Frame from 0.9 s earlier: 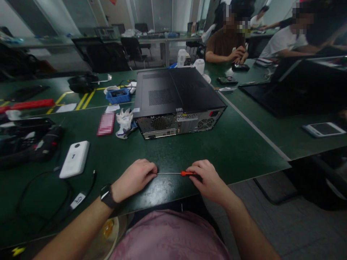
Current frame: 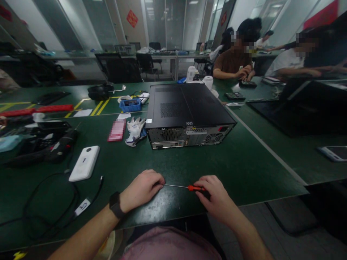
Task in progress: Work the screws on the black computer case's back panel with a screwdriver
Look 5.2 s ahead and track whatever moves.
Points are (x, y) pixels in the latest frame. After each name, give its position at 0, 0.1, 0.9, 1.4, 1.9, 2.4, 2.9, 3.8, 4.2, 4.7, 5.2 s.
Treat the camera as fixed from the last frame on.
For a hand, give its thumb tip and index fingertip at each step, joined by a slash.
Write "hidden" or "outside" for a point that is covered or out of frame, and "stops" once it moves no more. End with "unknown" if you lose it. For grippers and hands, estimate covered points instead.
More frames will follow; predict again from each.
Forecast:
orange and black screwdriver: (191, 188) (191, 188) (207, 171) (209, 159) (203, 156) (201, 154) (201, 154) (207, 143) (201, 151) stops
small metal screw: hidden hidden (178, 147) (188, 133) (187, 132) (186, 131) stops
left hand: (161, 185)/(163, 186) (162, 185)/(163, 186) (179, 146)/(178, 145) (190, 130)/(190, 133) (187, 128)/(188, 130) (185, 130)/(188, 132) (189, 138)/(188, 140) (178, 130)/(177, 122) stops
right hand: (199, 191)/(193, 186) (199, 191)/(194, 186) (212, 178)/(210, 171) (211, 167)/(211, 162) (204, 164)/(204, 158) (201, 162)/(201, 155) (205, 163)/(204, 157) (216, 147)/(215, 145) (209, 159)/(207, 155) (208, 162)/(210, 156) (208, 163)/(208, 155)

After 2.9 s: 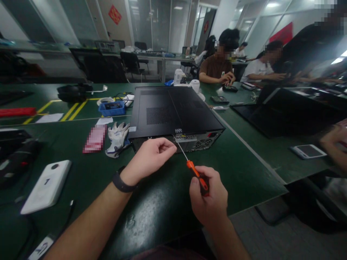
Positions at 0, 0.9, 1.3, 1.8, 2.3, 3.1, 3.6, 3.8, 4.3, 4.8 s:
orange and black screwdriver: (191, 166) (197, 155) (191, 163) stops
left hand: (178, 147)/(176, 150) (166, 138)/(165, 129) stops
right hand: (196, 177)/(195, 169) (207, 159)/(206, 156) (200, 173)/(198, 168) (199, 175)/(201, 168) (199, 176)/(199, 167) (199, 177)/(198, 167) (196, 178)/(199, 168) stops

